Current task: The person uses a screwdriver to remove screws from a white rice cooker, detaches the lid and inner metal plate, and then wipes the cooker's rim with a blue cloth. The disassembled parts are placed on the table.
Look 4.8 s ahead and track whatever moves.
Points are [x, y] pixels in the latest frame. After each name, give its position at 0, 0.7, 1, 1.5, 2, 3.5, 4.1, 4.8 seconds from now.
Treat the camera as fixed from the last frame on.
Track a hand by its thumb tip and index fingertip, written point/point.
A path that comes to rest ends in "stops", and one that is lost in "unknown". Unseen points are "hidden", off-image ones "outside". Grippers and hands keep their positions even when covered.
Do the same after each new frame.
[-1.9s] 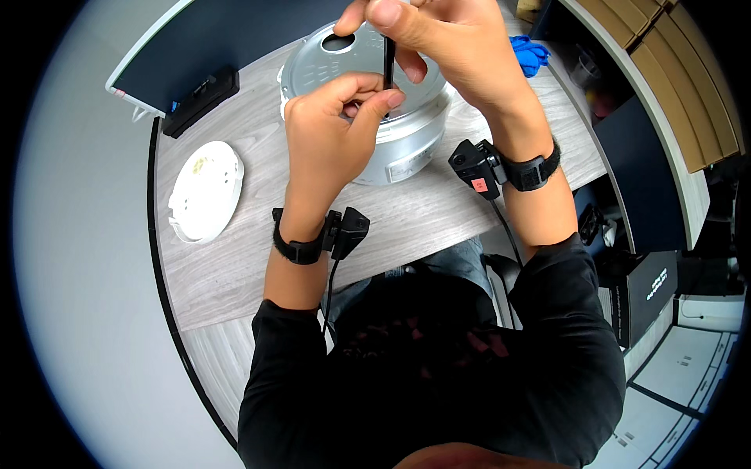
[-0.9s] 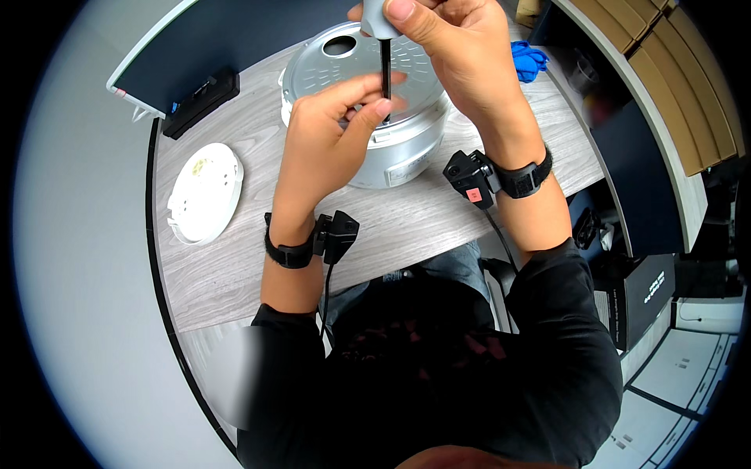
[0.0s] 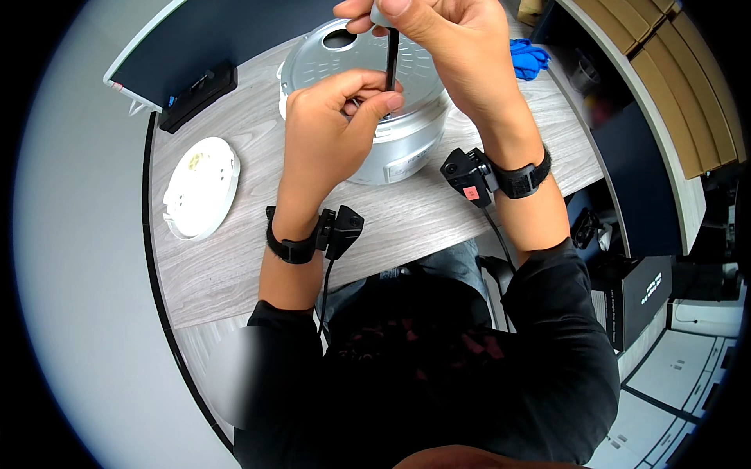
gray-handled screwdriver: [393, 28] [390, 34] [389, 24] [402, 26] [409, 27] [573, 124] [572, 133] [484, 135]
small silver screw: hidden hidden [385, 118] [384, 114] [383, 111] [489, 140] hidden hidden
left hand: [398, 96]/[395, 86] [398, 100]/[387, 92] [385, 124]/[398, 82] [396, 118]/[397, 87] [386, 118]/[381, 110] [497, 139]/[495, 135] [493, 139]/[493, 130] [431, 244]/[437, 209]
right hand: [378, 2]/outside [363, 8]/outside outside outside outside [585, 116]/[580, 106] [581, 124]/[577, 116] [469, 127]/[463, 91]

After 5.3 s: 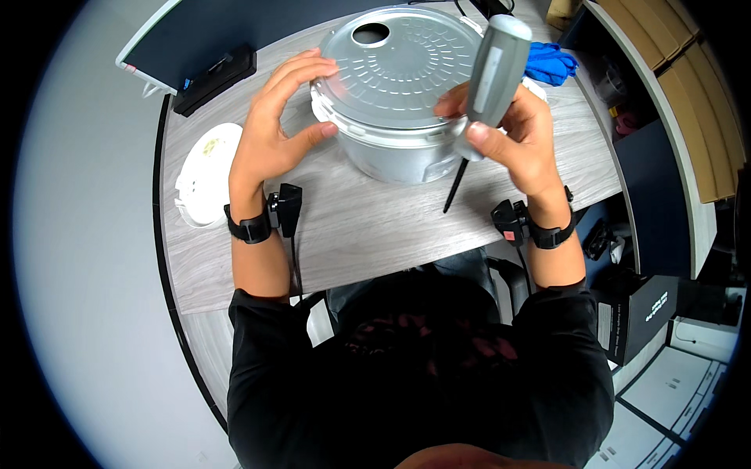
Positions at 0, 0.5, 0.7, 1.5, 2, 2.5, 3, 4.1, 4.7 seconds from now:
gray-handled screwdriver: [473, 136] [531, 77] [513, 54] [452, 24] [441, 28] [441, 31] [437, 37] [444, 40] [435, 34]
white rice cooker: [399, 96] [421, 99] [413, 95] stops
small silver screw: hidden [380, 125] [380, 125] [380, 125] [401, 123] [425, 121] hidden hidden hidden
left hand: [337, 128]/[335, 70] [398, 164]/[388, 122] [431, 161]/[413, 119] [426, 102]/[427, 93] [430, 108]/[420, 103] [431, 93]/[437, 87] [440, 98]/[435, 89] stops
right hand: [459, 130]/[452, 97] [536, 46]/[514, 47] [526, 7]/[517, 15] outside outside outside [430, 8]/outside [423, 5]/outside [424, 2]/outside

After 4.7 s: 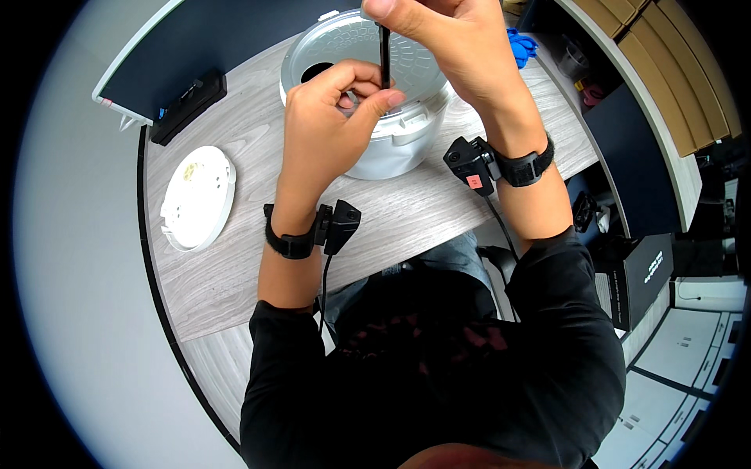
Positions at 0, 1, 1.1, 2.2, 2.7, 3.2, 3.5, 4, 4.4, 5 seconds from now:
gray-handled screwdriver: [384, 30] [395, 31] [399, 31] [526, 47] [582, 106] [574, 116] [566, 113] [451, 115] [431, 102] [462, 45]
small silver screw: hidden hidden hidden [454, 118] [506, 139] [498, 143] [500, 140] hidden hidden hidden
left hand: [397, 95]/[391, 84] [397, 98]/[386, 91] [398, 99]/[386, 91] [461, 124]/[469, 97] [503, 140]/[498, 135] [494, 134]/[495, 134] [489, 145]/[495, 130] [390, 239]/[400, 207] [312, 134]/[307, 94] [387, 137]/[374, 102]
right hand: [369, 2]/outside outside outside [545, 26]/[534, 4] [586, 96]/[582, 90] [574, 106]/[571, 103] [567, 101]/[561, 101] [431, 133]/[425, 105] [410, 120]/[403, 93] [453, 11]/[445, 22]

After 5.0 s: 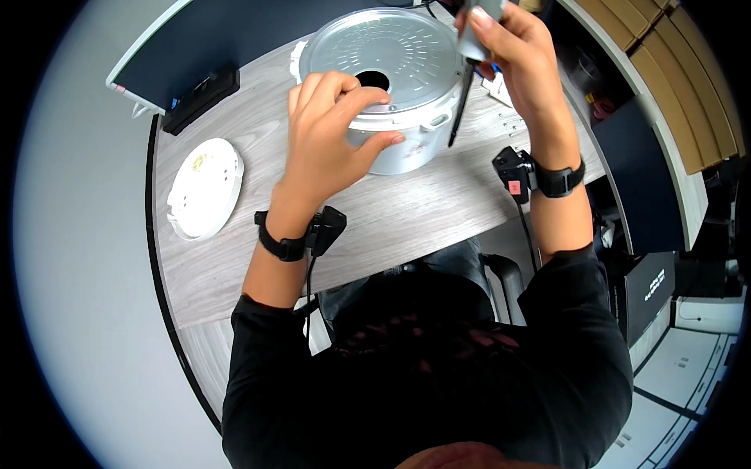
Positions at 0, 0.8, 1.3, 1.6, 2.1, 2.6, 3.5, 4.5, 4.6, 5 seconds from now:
gray-handled screwdriver: [473, 52] [408, 19] [399, 25] [398, 27] [399, 24] [397, 24] [411, 30] [393, 18] [390, 29] [404, 33]
left hand: [395, 139]/[384, 104] [399, 91]/[401, 82] [399, 97]/[387, 94] [402, 94]/[395, 89] [404, 88]/[400, 86] [403, 86]/[407, 78] [409, 91]/[405, 83] [395, 116]/[391, 97] stops
right hand: [465, 18]/[457, 29] outside outside [387, 0]/outside [388, 2]/outside outside [377, 1]/outside outside [372, 4]/outside [383, 10]/outside

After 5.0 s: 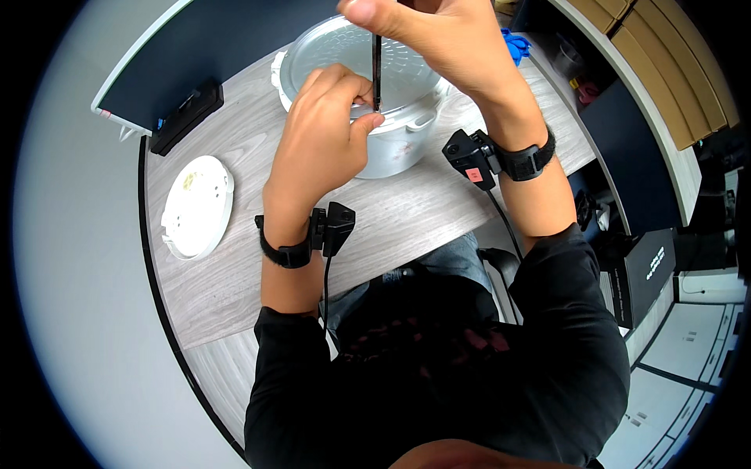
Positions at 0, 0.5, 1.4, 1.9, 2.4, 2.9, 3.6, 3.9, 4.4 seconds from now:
gray-handled screwdriver: [377, 36] [361, 38] [376, 29] [378, 32] [388, 33] [393, 24] [388, 21] stops
left hand: [375, 118]/[368, 103] [374, 120]/[366, 103] [377, 117]/[369, 105] [375, 116]/[367, 106] [377, 115]/[366, 107] [379, 112]/[364, 104] [384, 111]/[363, 105] [386, 111]/[360, 104] [390, 109]/[363, 104]
right hand: [353, 15]/outside [347, 9]/outside outside outside [358, 2]/outside outside outside outside outside

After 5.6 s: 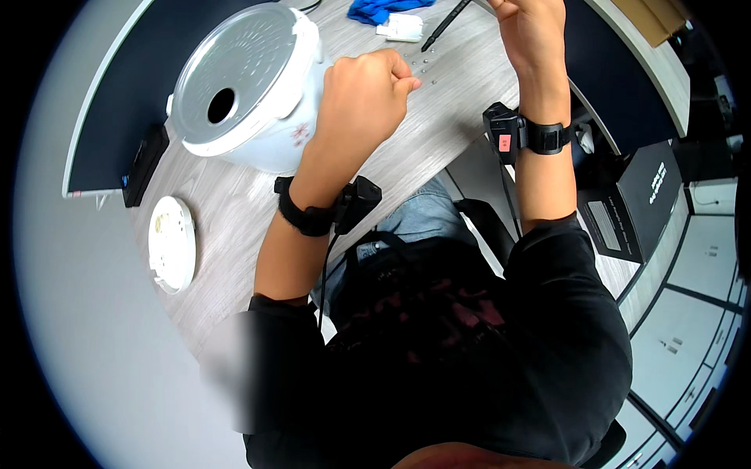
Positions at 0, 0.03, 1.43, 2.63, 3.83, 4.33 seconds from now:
gray-handled screwdriver: [461, 6] [477, 7] [489, 37] [364, 59] [344, 55] [344, 55]
white rice cooker: [253, 91] [253, 91] [253, 91] [253, 91] [230, 92] [233, 70]
small silver screw: [418, 80] [424, 82] [447, 102] hidden hidden hidden
left hand: [413, 81]/[399, 79] [418, 83]/[406, 80] [441, 99]/[434, 95] [325, 128]/[289, 81] [227, 127]/[203, 111] [222, 96]/[187, 82]
right hand: outside outside [487, 24]/[491, 6] [352, 54]/[366, 48] [271, 48]/[258, 5] [270, 46]/[258, 2]

